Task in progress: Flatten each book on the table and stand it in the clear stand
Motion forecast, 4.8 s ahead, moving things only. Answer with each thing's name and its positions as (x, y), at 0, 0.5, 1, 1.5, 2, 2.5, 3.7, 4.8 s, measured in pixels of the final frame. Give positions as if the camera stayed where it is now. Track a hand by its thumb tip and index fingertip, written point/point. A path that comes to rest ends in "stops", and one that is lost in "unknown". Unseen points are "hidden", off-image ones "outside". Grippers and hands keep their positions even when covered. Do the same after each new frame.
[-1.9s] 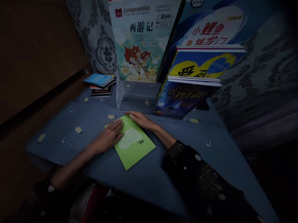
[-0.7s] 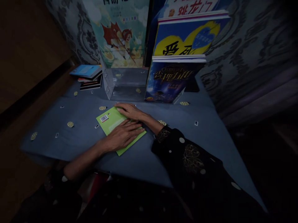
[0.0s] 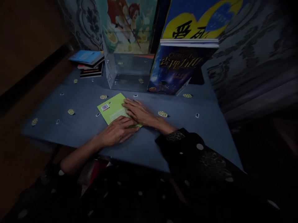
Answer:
left hand: (134, 132)/(142, 129) (121, 145)/(129, 140) (102, 119)/(106, 115) (98, 115)/(105, 107) (104, 108)/(112, 100) (115, 100)/(124, 92) (141, 126)/(146, 121) (129, 142)/(135, 126)
right hand: (126, 111)/(121, 104) (128, 114)/(122, 109) (113, 124)/(105, 123) (109, 129)/(103, 124) (113, 111)/(107, 105) (120, 104)/(116, 99) (150, 127)/(142, 123) (145, 131)/(138, 122)

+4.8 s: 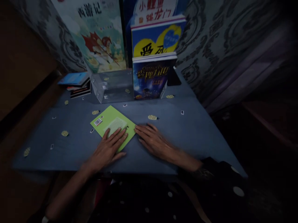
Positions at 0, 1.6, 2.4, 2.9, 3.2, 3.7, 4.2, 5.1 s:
green-backed book with boy playing guitar on cover: (114, 127) hidden (118, 142) (106, 133) (112, 119) (113, 113) (87, 38) (97, 57)

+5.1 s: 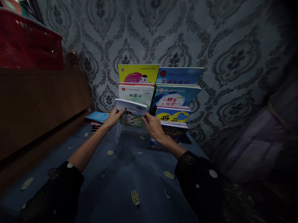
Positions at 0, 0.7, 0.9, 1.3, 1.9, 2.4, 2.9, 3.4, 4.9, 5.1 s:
green-backed book with boy playing guitar on cover: (131, 113) (132, 117) (131, 117) (132, 118) (131, 122) (132, 120) stops
blue-backed book with girl in hat on cover: (97, 116) (97, 116) (97, 116) (97, 116) (97, 116) (100, 115) (101, 116) (100, 117) (142, 192) (141, 190)
left hand: (125, 107)/(126, 107) (120, 108)/(119, 109) (120, 108)/(119, 109) (119, 109)/(119, 110) (114, 114)/(117, 116) (102, 121)/(101, 119) (103, 122)/(101, 121) (100, 126)/(98, 122) (118, 219)/(141, 199) (127, 207)/(135, 185)
right hand: (142, 117)/(142, 121) (142, 117)/(141, 114) (142, 118)/(140, 114) (140, 122)/(140, 115) (136, 131)/(134, 121) (129, 158)/(124, 149) (129, 159)/(124, 153) (128, 159)/(123, 155) (150, 180)/(145, 170) (148, 179)/(143, 168)

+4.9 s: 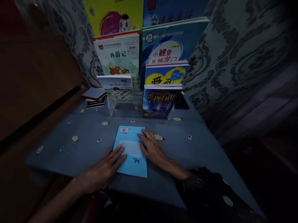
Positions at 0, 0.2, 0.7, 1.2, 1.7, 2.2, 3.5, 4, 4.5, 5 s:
left hand: (111, 168)/(127, 155) (118, 160)/(125, 146) (122, 133)/(124, 128) (124, 132)/(127, 128) (128, 134)/(133, 129) (132, 134)/(137, 129) (138, 135)/(146, 131) (138, 138)/(147, 136) (138, 146)/(148, 144) (138, 164)/(148, 160)
right hand: (140, 142)/(137, 135) (138, 141)/(135, 134) (138, 138)/(137, 130) (138, 139)/(137, 130) (138, 138)/(137, 130) (141, 138)/(140, 131) (143, 144)/(141, 136) (143, 148)/(140, 139) (145, 158)/(139, 147) (146, 177)/(139, 167)

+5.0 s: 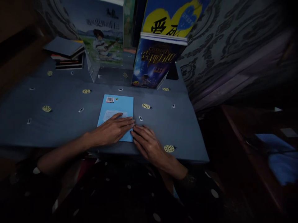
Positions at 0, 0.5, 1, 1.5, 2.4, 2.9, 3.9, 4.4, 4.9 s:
left hand: (127, 131)/(137, 126) (121, 150)/(132, 143) (123, 150)/(132, 143) (103, 150)/(109, 138) (91, 150)/(99, 141) (99, 132)/(104, 122) (106, 101)/(110, 99) (115, 103)/(119, 98) (127, 105)/(132, 99)
right hand: (135, 140)/(128, 133) (136, 149)/(128, 143) (136, 149)/(127, 143) (120, 148)/(112, 146) (101, 143)/(89, 141) (102, 124)/(95, 120) (108, 102)/(105, 99) (130, 106)/(125, 100) (134, 106)/(129, 99)

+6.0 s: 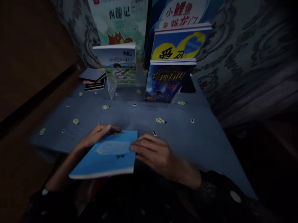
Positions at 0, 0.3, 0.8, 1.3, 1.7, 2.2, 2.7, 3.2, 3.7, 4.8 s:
blue-backed book with girl in hat on cover: (109, 153) (122, 132) (125, 137) (125, 137) (124, 137) (125, 137) (125, 137) (125, 137) (125, 135) (128, 134)
left hand: (111, 124)/(121, 131) (109, 122)/(110, 114) (111, 125)/(113, 120) (114, 123)/(116, 117) (123, 123)/(126, 117) (131, 121)/(139, 115) (133, 121)/(139, 116) (132, 123)/(139, 120) (133, 129)/(142, 125) (135, 158)/(141, 153)
right hand: (133, 155)/(125, 152) (134, 113)/(137, 122) (137, 122)/(136, 123) (135, 125)/(131, 120) (136, 125)/(131, 120) (137, 124)/(132, 121) (137, 125)/(135, 122) (138, 126)/(135, 124) (139, 133)/(135, 131) (146, 159)/(140, 152)

